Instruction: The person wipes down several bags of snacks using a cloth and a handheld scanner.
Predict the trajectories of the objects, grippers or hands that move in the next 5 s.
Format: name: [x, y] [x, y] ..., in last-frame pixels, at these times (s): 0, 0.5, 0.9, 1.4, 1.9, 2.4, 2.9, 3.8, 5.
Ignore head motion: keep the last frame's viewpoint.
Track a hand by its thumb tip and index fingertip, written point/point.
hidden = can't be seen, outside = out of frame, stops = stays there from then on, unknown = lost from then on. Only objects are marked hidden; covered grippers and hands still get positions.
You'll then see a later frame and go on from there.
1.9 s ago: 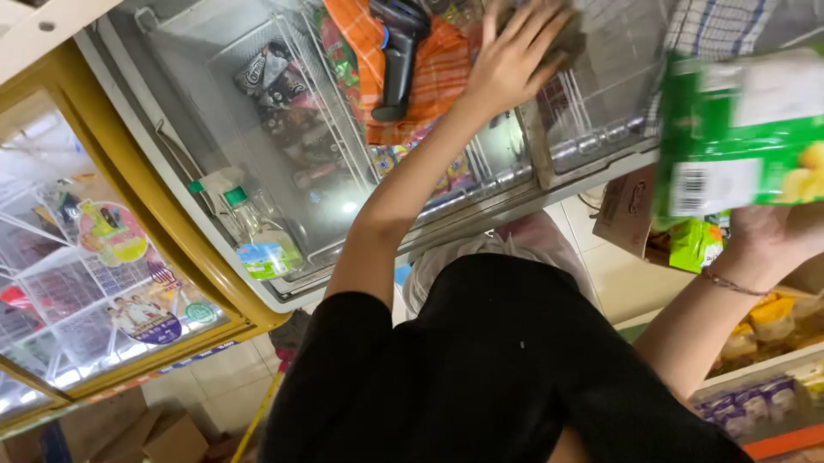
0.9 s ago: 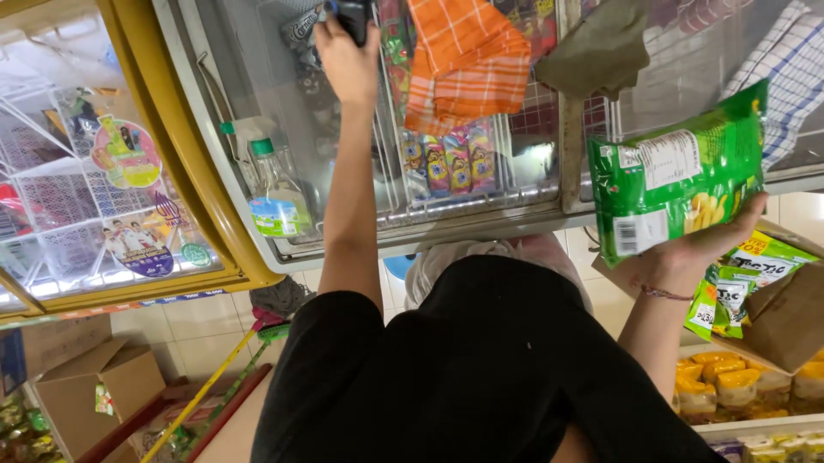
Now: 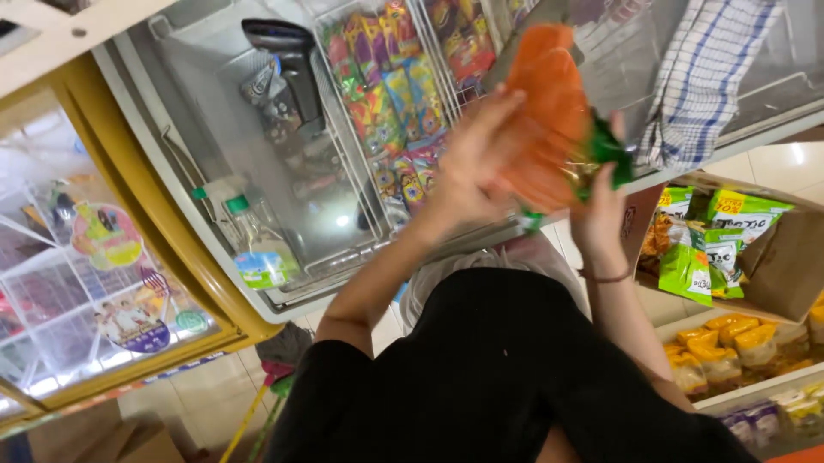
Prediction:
green Chitato Lite chip bag: [599, 152] [603, 130] [609, 136] [587, 130] [545, 130] [575, 129] [583, 142] [557, 127] outside
black handheld barcode scanner: [291, 58] [291, 58] [291, 58] [291, 58] [291, 58] [291, 58] [291, 58] [291, 58] [553, 109]
orange checked cloth: [543, 118] [543, 167] [538, 182] [522, 170] [529, 168] [529, 214] [488, 201] [462, 117] [464, 92]
left hand: [526, 191]/[530, 131] [558, 244]/[579, 183] [564, 254]/[553, 185] [498, 202]/[493, 129] [546, 198]/[562, 150] [539, 232]/[551, 203] [489, 192]/[479, 156] [516, 56]/[512, 55] [530, 153]/[534, 144]
right hand: [610, 158]/[614, 119] [661, 170]/[639, 119] [690, 175]/[694, 109] [664, 132]/[646, 80] [539, 176]/[533, 137] [675, 169]/[624, 116] [703, 130]/[650, 79] [547, 163]/[601, 98] outside

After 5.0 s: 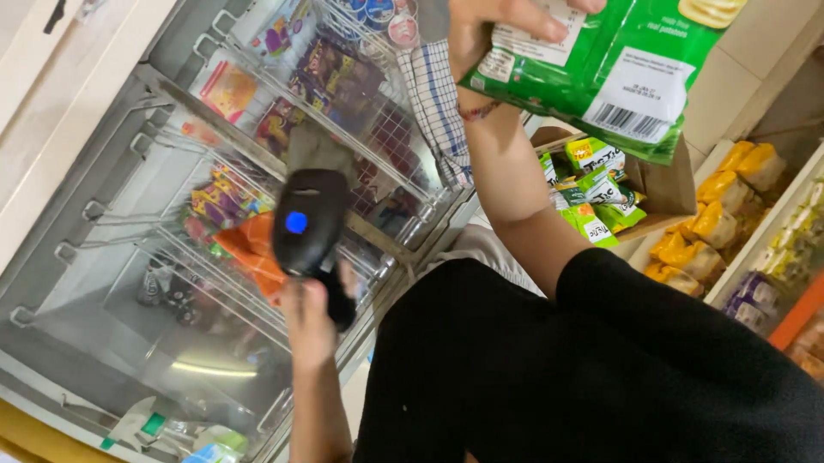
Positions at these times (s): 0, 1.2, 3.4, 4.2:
green Chitato Lite chip bag: [605, 64] [426, 63] hidden hidden
black handheld barcode scanner: [313, 238] [263, 219] [260, 234] [260, 234]
left hand: [313, 283]/[330, 259] [293, 220]/[236, 228] outside [360, 194]/[344, 188]
right hand: outside [446, 70]/[476, 32] unknown

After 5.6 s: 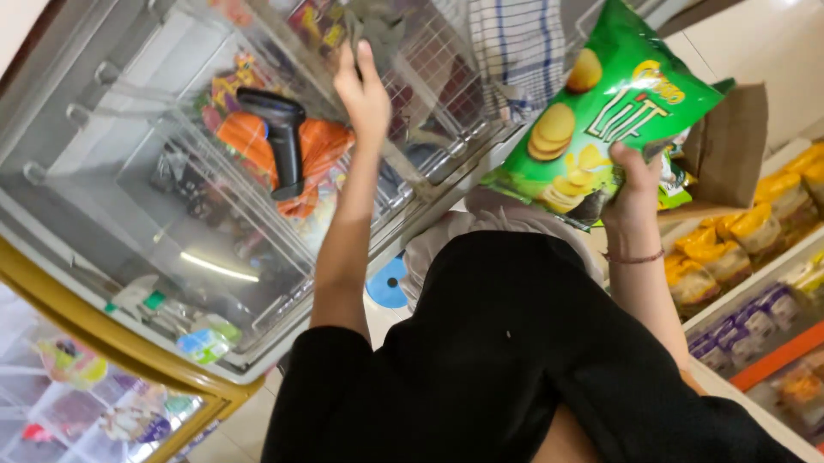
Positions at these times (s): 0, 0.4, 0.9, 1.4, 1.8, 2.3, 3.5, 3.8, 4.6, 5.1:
green Chitato Lite chip bag: [605, 122] [679, 142] [676, 172] [679, 143] [600, 117] [658, 119] [662, 12] outside [414, 122] [315, 176]
olive-gray cloth: [376, 28] [615, 115] [689, 100] [640, 114] [632, 123] [591, 38] [644, 95] [531, 107] [381, 224] [329, 221]
left hand: [372, 48]/[370, 41] [593, 172]/[631, 93] [643, 164]/[706, 78] [599, 137]/[636, 74] [596, 151]/[658, 93] [587, 68]/outside [628, 135]/[684, 95] [502, 134]/[521, 106] [377, 236]/[380, 204] [355, 243]/[317, 203]
right hand: [615, 148]/[635, 105] [628, 168]/[669, 124] [624, 179]/[674, 138] [619, 175]/[673, 135] [621, 134]/[603, 107] [734, 114]/[714, 59] [755, 34]/outside outside [463, 98]/[442, 65] [408, 190]/[386, 161]

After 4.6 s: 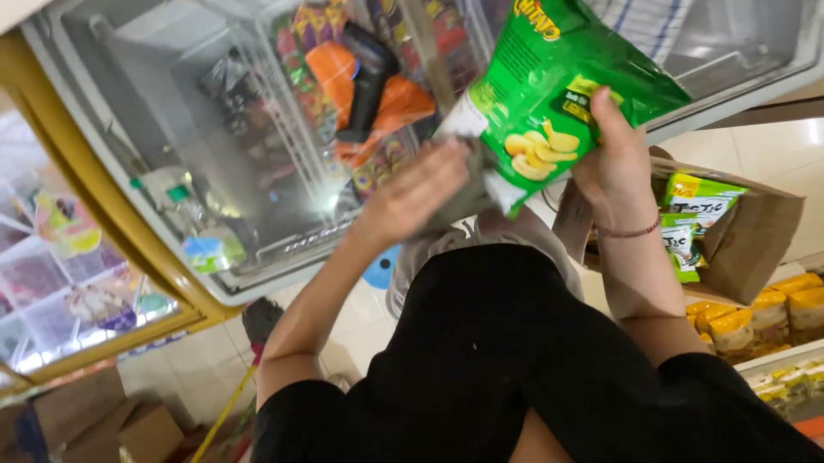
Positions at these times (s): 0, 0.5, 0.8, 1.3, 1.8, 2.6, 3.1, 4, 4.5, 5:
green Chitato Lite chip bag: [554, 93] [424, 111] [444, 152] [434, 158] [450, 176] [513, 120] [511, 115] [464, 162] [429, 141] [373, 107]
black handheld barcode scanner: [367, 75] [367, 75] [367, 75] [367, 75] [367, 75] [375, 55] [280, 47] [168, 69] stops
orange checked cloth: [373, 100] [373, 100] [373, 100] [373, 100] [373, 100] [373, 100] [373, 100] [322, 131] [281, 147] [273, 185]
olive-gray cloth: [457, 186] [419, 165] [357, 175] [330, 231] [320, 206] [247, 83] stops
left hand: [443, 198]/[464, 167] [436, 193]/[418, 140] [399, 198]/[387, 152] [372, 281]/[364, 225] [382, 222]/[347, 162] [397, 110]/[356, 55] [300, 64]/[242, 29] [378, 175]/[341, 95] [352, 196]/[323, 124] [295, 197]/[278, 157]
right hand: [599, 90]/[580, 55] [491, 165]/[470, 132] [444, 178]/[451, 138] [490, 160]/[447, 127] [506, 168]/[457, 139] [580, 117]/[548, 83] [567, 116]/[545, 87] [462, 169]/[472, 146] [419, 154]/[408, 125] [431, 113]/[403, 65]

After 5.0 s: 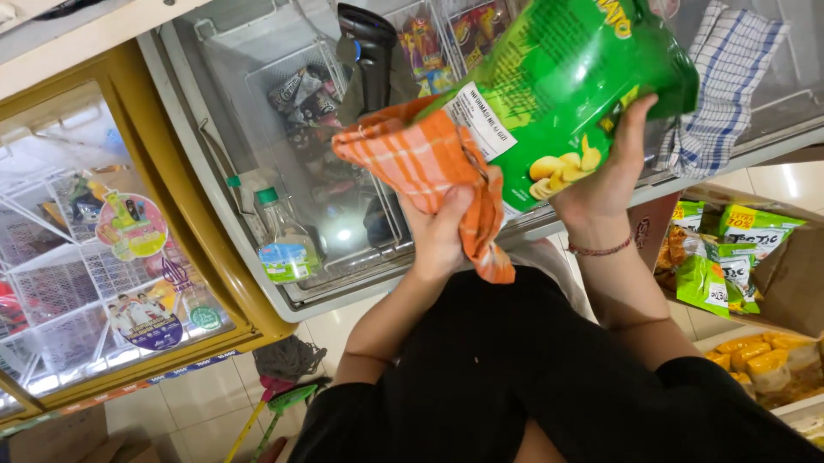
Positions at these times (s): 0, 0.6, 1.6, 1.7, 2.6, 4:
green Chitato Lite chip bag: [566, 96] [536, 83] [561, 89] [571, 109] [548, 99] [619, 65]
black handheld barcode scanner: [371, 49] [371, 49] [371, 49] [371, 49] [371, 49] [471, 126]
orange checked cloth: [438, 174] [493, 195] [504, 166] [492, 177] [497, 110] [497, 110]
left hand: [455, 189]/[429, 150] [501, 245]/[511, 189] [514, 190]/[472, 108] [496, 200]/[472, 134] [532, 178]/[560, 167] [452, 187]/[442, 156]
right hand: [656, 97]/[606, 56] [567, 126]/[544, 91] [623, 119]/[569, 81] [657, 101]/[605, 42] [658, 68]/[605, 58] [650, 61]/[633, 52]

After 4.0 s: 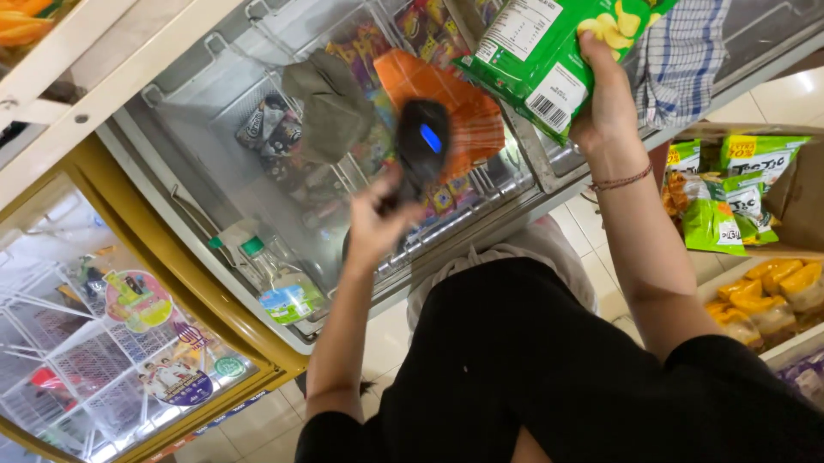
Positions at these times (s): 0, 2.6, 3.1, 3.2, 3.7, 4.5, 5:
black handheld barcode scanner: [420, 148] [406, 106] [406, 106] [406, 106] [406, 106] [406, 106] hidden
cardboard box of green snack bags: [734, 190] [734, 190] [734, 190] [734, 190] [734, 190] [734, 190] [782, 188]
left hand: [419, 206]/[404, 176] [464, 130]/[448, 117] [516, 103]/[500, 77] [514, 121]/[495, 98] [494, 208]/[492, 180] [627, 246]/[626, 226] [647, 221]/[625, 197]

